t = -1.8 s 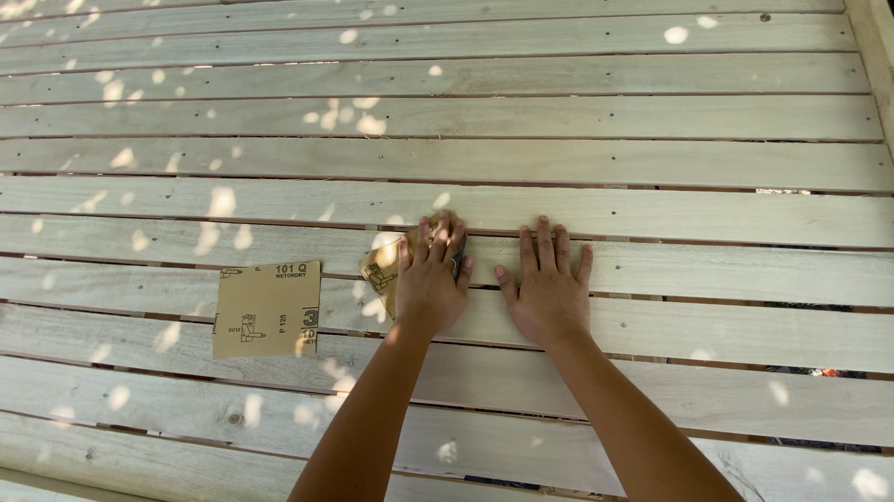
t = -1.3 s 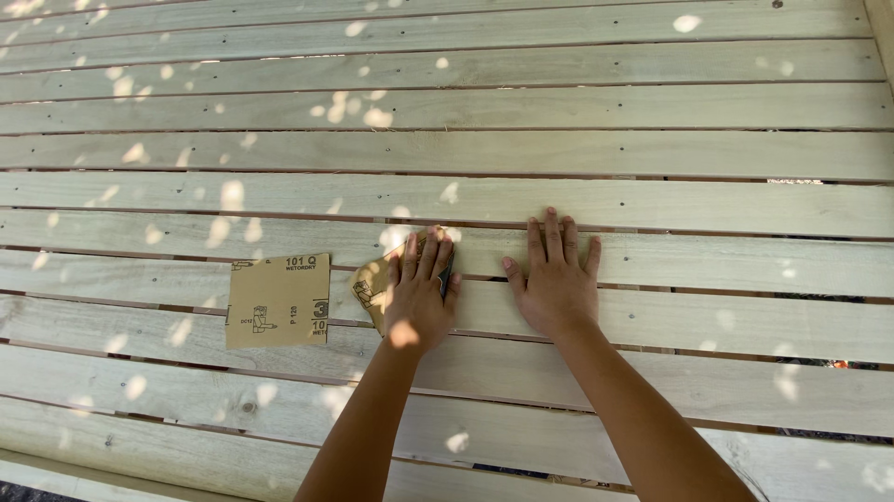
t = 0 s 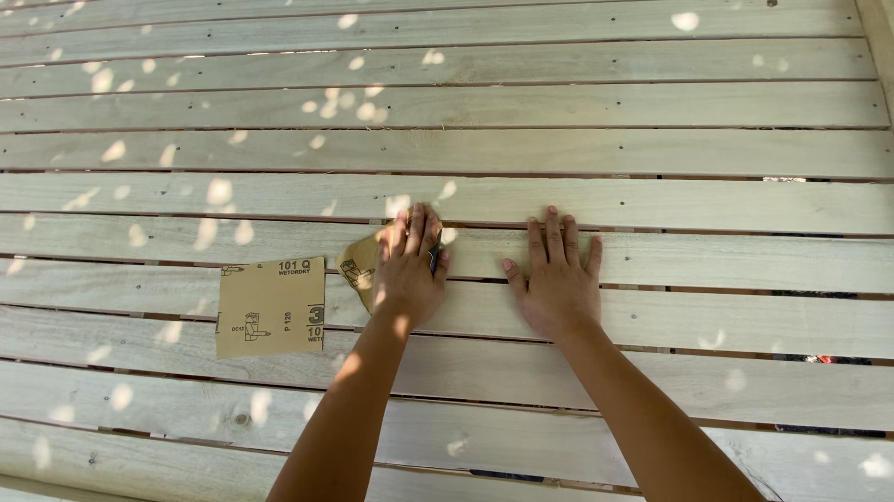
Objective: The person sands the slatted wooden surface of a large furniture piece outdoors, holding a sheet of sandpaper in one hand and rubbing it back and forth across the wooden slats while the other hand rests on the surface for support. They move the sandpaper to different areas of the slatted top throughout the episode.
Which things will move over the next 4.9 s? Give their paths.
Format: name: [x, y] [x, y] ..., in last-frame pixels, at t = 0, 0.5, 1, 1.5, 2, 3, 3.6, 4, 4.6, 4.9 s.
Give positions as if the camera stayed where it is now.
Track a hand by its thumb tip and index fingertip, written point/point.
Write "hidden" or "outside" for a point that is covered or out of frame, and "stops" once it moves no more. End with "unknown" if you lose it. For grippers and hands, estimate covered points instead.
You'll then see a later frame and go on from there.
folded tan and black sandpaper: [390, 264] [387, 299] [384, 216] [376, 190] [385, 273] [385, 207] [382, 205] [382, 263] [386, 281] [377, 186]
left hand: [443, 250]/[432, 215] [447, 285]/[427, 243] [441, 196]/[418, 159] [432, 167]/[413, 135] [440, 264]/[424, 227] [438, 200]/[422, 155] [438, 193]/[418, 160] [434, 252]/[413, 213] [441, 272]/[417, 232] [430, 168]/[411, 140]

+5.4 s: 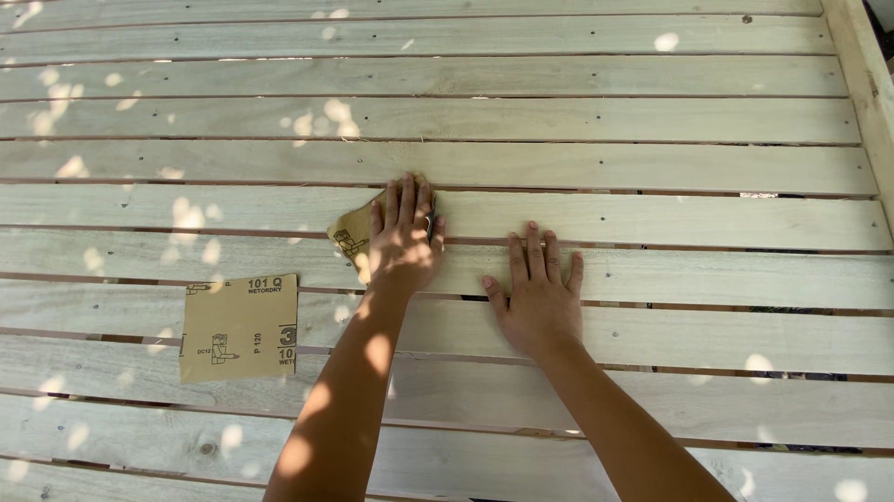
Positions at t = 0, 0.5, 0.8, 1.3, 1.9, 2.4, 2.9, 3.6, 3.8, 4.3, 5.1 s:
folded tan and black sandpaper: [381, 231] [393, 300] [396, 194] [398, 254] [401, 284] [401, 290] [401, 195] [404, 197] [403, 296] [394, 193] [388, 210]
left hand: [442, 218]/[424, 177] [455, 295]/[442, 252] [454, 180]/[434, 146] [458, 242]/[442, 204] [462, 281]/[441, 238] [463, 290]/[444, 244] [456, 182]/[435, 144] [459, 186]/[438, 150] [462, 293]/[439, 248] [451, 179]/[435, 144] [438, 200]/[428, 163]
right hand: [486, 277]/[515, 233] [484, 276]/[512, 231] [484, 268]/[510, 226] [482, 259]/[506, 217] [477, 261]/[502, 218] [479, 258]/[502, 216] [481, 261]/[504, 218] [481, 257]/[505, 215] [477, 257]/[502, 214] [480, 260]/[503, 217] [488, 250]/[511, 208]

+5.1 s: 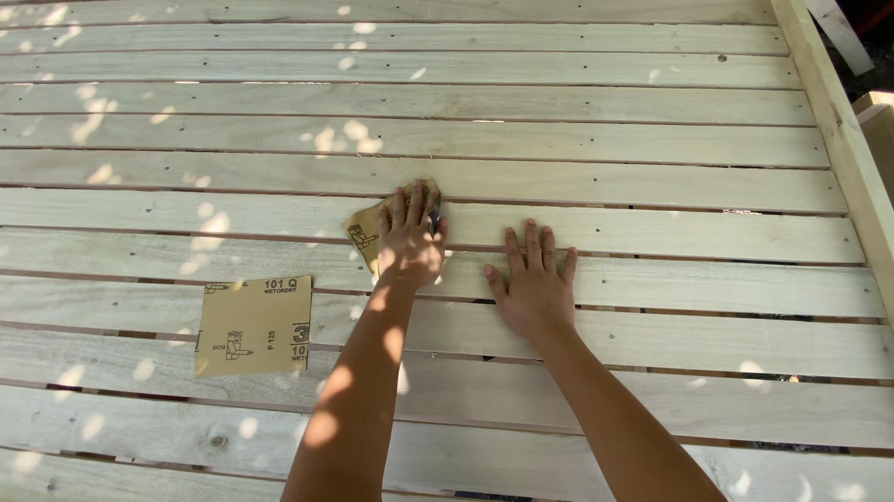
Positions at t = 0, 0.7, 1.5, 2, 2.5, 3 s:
folded tan and black sandpaper: [395, 229] [496, 266] [484, 208] [463, 230] [464, 258] [466, 266]
left hand: [443, 220]/[434, 186] [452, 242]/[472, 236] [429, 248]/[417, 213] [405, 242]/[393, 208] [405, 237]/[396, 205] [443, 208]/[450, 195]
right hand: [489, 267]/[512, 229] [537, 282]/[493, 263] [443, 234]/[454, 190] [426, 259]/[429, 208] [423, 286]/[430, 238] [431, 295]/[435, 251]

